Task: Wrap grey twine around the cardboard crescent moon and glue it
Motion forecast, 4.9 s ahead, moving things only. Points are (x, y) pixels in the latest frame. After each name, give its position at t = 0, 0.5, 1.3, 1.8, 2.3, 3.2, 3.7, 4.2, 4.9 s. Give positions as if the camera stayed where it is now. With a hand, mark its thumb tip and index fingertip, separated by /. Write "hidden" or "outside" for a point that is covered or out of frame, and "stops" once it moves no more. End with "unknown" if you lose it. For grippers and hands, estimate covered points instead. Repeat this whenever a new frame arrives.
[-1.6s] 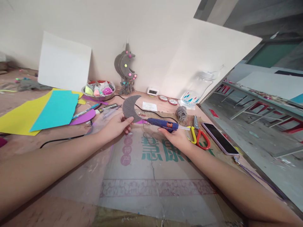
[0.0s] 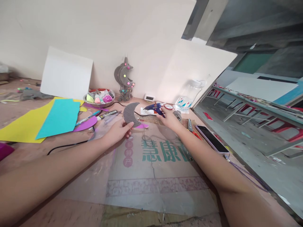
twine-wrapped cardboard crescent moon: (129, 114) (127, 112) (131, 118) (132, 119) (132, 118) (126, 122) (132, 118) (134, 120) (134, 119)
left hand: (136, 122)/(132, 127) (134, 121)/(130, 126) (136, 126)/(132, 131) (138, 127)/(133, 134) (138, 128)/(133, 135) (137, 124)/(134, 127) (138, 125)/(132, 134) (139, 129)/(132, 138) (138, 128)/(131, 137)
right hand: (157, 115)/(159, 110) (142, 129)/(147, 129) (149, 122)/(150, 125) (149, 122)/(150, 124) (149, 122)/(150, 125) (143, 132)/(144, 133) (143, 127)/(143, 129) (140, 129)/(144, 134) (140, 131)/(145, 134)

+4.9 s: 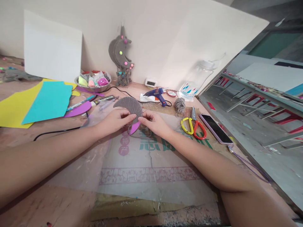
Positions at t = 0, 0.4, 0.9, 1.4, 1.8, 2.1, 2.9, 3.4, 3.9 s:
small pink thread snips: hidden hidden hidden hidden hidden hidden (143, 114) (144, 114) (155, 105)
right hand: (138, 118)/(144, 122) (140, 119)/(142, 122) (139, 120)/(142, 124) (139, 119)/(143, 123) (140, 120)/(141, 124) (140, 121)/(141, 123) (146, 113)/(142, 107) (144, 116)/(142, 111) (154, 108)/(151, 102)

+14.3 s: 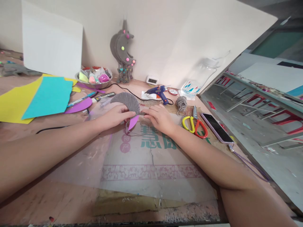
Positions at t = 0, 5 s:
small pink thread snips: (144, 112) (153, 113)

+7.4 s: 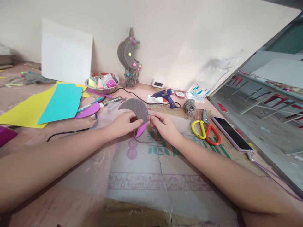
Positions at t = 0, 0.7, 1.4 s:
right hand: (150, 117)/(149, 123) (157, 114)/(156, 116) (150, 120)/(147, 113)

